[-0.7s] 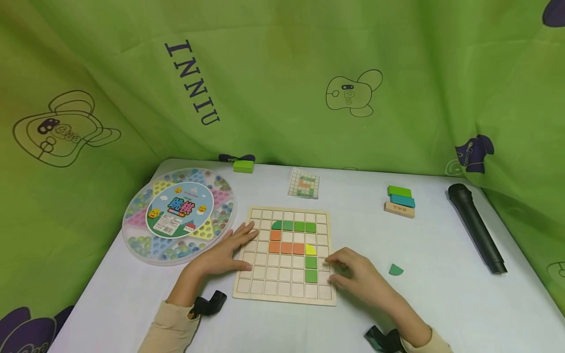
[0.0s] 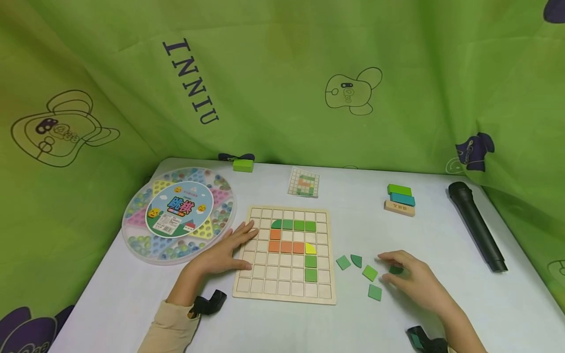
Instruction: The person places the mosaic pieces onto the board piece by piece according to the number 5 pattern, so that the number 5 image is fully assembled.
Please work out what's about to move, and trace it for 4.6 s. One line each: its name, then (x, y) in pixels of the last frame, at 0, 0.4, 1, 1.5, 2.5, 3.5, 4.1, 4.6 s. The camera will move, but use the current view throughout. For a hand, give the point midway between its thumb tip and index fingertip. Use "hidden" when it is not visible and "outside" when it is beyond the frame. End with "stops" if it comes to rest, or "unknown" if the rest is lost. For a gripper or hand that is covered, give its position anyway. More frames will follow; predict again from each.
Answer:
dark green quarter-circle tile: (395, 269) (395, 269) (389, 267) (343, 282) (311, 288) stops
green square tile: (343, 263) (343, 263) (343, 263) (343, 263) (343, 263) (343, 262) (319, 278) (299, 288)
right hand: (381, 268) (394, 269) (388, 269) (341, 284) (306, 292) (343, 263) (317, 280) (297, 292)

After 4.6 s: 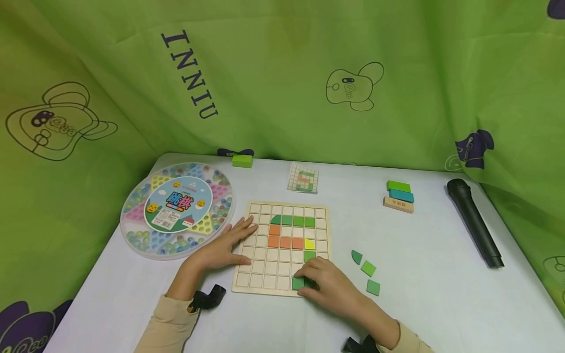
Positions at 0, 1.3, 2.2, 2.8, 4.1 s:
light green square tile: (368, 268) (368, 267) (368, 265) (302, 279) (283, 281)
right hand: (296, 287) (363, 266) (369, 269) (304, 281) (354, 256)

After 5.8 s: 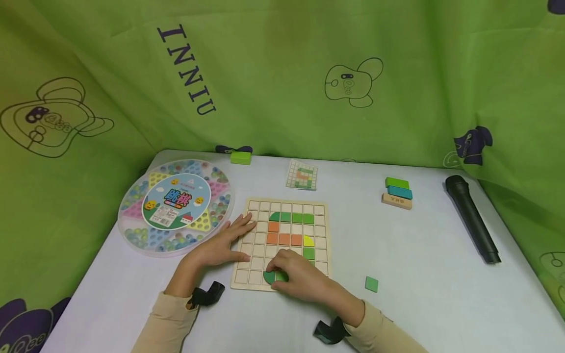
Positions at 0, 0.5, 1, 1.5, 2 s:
right hand: (268, 281) (268, 282) (302, 270) (363, 283) (373, 286)

